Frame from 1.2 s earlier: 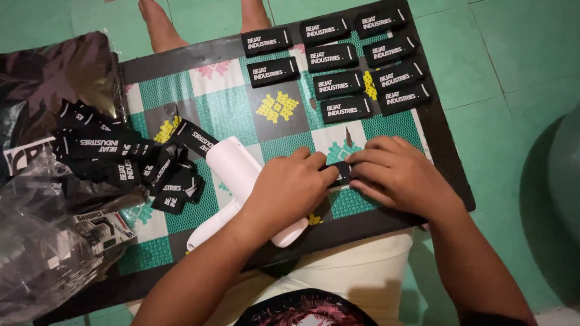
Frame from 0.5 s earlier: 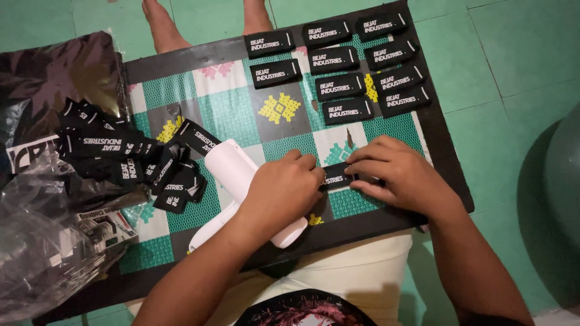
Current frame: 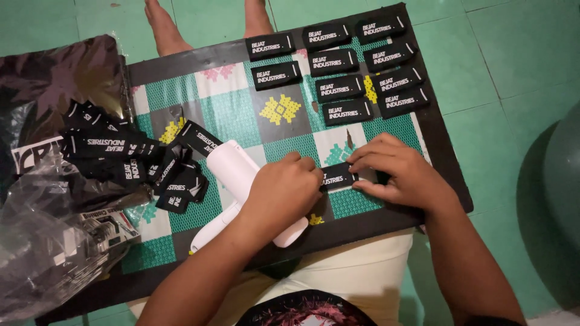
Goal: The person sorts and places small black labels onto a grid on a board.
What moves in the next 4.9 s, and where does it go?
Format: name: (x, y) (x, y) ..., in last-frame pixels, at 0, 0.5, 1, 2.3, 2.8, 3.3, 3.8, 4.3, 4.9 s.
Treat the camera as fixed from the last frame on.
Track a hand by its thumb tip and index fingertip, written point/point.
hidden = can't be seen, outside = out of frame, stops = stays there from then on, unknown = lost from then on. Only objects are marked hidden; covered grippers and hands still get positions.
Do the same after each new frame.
left hand: (312, 187)/(313, 177) (312, 185)/(313, 182) (309, 186)/(310, 185) (338, 213)/(334, 193) (342, 218)/(332, 192) (326, 200)/(316, 191) (309, 181)/(307, 185) (310, 182)/(310, 180) (310, 189)/(307, 182)

